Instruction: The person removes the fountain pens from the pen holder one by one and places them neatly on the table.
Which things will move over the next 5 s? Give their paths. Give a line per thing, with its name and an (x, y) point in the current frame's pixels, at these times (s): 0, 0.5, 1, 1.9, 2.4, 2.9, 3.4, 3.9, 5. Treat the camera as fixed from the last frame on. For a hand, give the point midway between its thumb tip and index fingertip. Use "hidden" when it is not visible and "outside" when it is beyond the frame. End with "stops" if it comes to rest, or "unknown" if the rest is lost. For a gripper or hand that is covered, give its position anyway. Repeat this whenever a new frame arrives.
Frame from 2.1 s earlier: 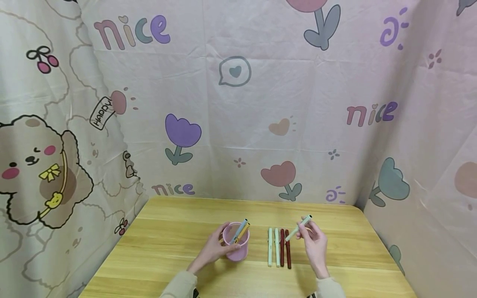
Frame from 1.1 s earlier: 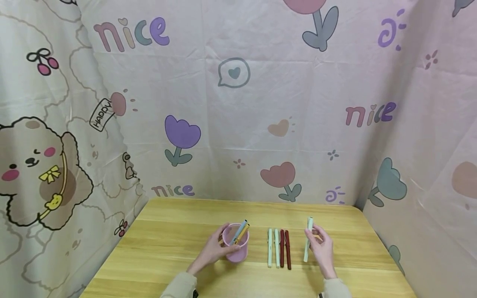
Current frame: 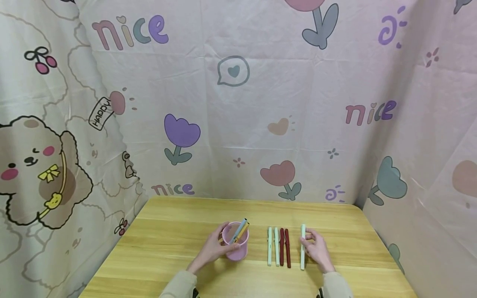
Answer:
right hand: (299, 238) (294, 241) (292, 244) (290, 243) (290, 243) (290, 243) (290, 243) (290, 242) (289, 237)

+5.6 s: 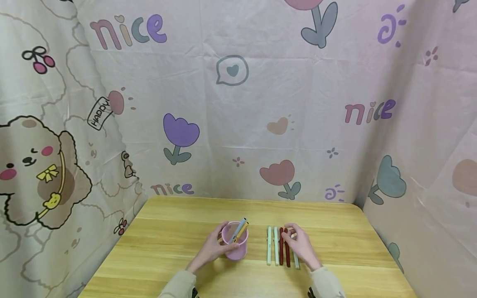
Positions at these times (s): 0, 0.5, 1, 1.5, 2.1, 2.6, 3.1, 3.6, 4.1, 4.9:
right hand: (279, 234) (271, 232) (268, 232) (268, 233) (265, 234) (261, 233) (253, 231) (242, 229) stops

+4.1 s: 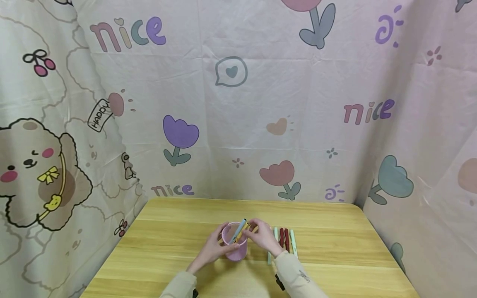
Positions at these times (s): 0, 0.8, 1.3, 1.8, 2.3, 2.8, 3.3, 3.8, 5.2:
yellow fountain pen: (241, 233) (244, 234) (247, 233) (249, 233) (250, 231) (251, 229) (252, 226) (255, 221) (279, 213)
right hand: (240, 231) (242, 230) (246, 230) (251, 229) (253, 226) (254, 224) (256, 220) (260, 216) (286, 210)

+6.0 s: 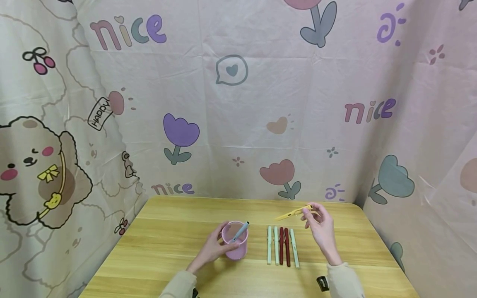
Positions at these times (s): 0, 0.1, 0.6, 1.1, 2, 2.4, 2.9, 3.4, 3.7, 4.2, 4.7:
yellow fountain pen: (294, 212) (297, 212) (299, 214) (300, 217) (300, 222) (298, 228) (300, 231) (300, 233) (303, 232) (307, 234) (308, 237)
right hand: (301, 210) (302, 210) (305, 210) (306, 210) (304, 214) (299, 218) (299, 221) (299, 223) (301, 224) (304, 224) (306, 227)

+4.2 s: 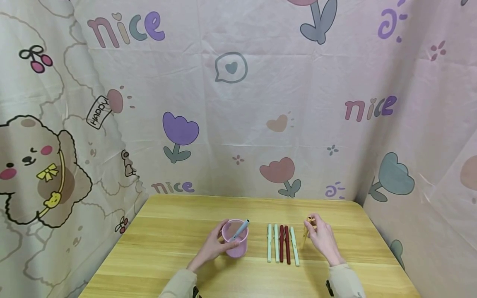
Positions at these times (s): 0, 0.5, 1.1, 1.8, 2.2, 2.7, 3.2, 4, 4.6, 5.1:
yellow fountain pen: (307, 232) (308, 234) (310, 239) (306, 243) (304, 245) stops
right hand: (304, 222) (306, 225) (305, 228) (301, 232) (299, 237) stops

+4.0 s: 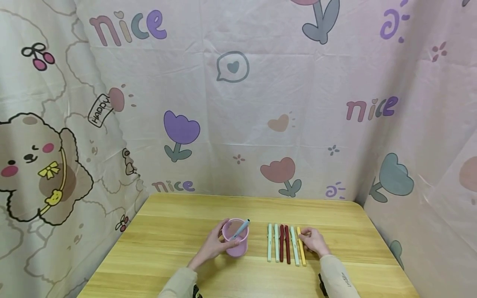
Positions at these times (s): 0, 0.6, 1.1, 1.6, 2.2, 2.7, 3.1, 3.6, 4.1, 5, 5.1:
right hand: (297, 238) (297, 238) (298, 236) (289, 228) (270, 225) (257, 223) (248, 223) (242, 226) (240, 229) (248, 225) (249, 225)

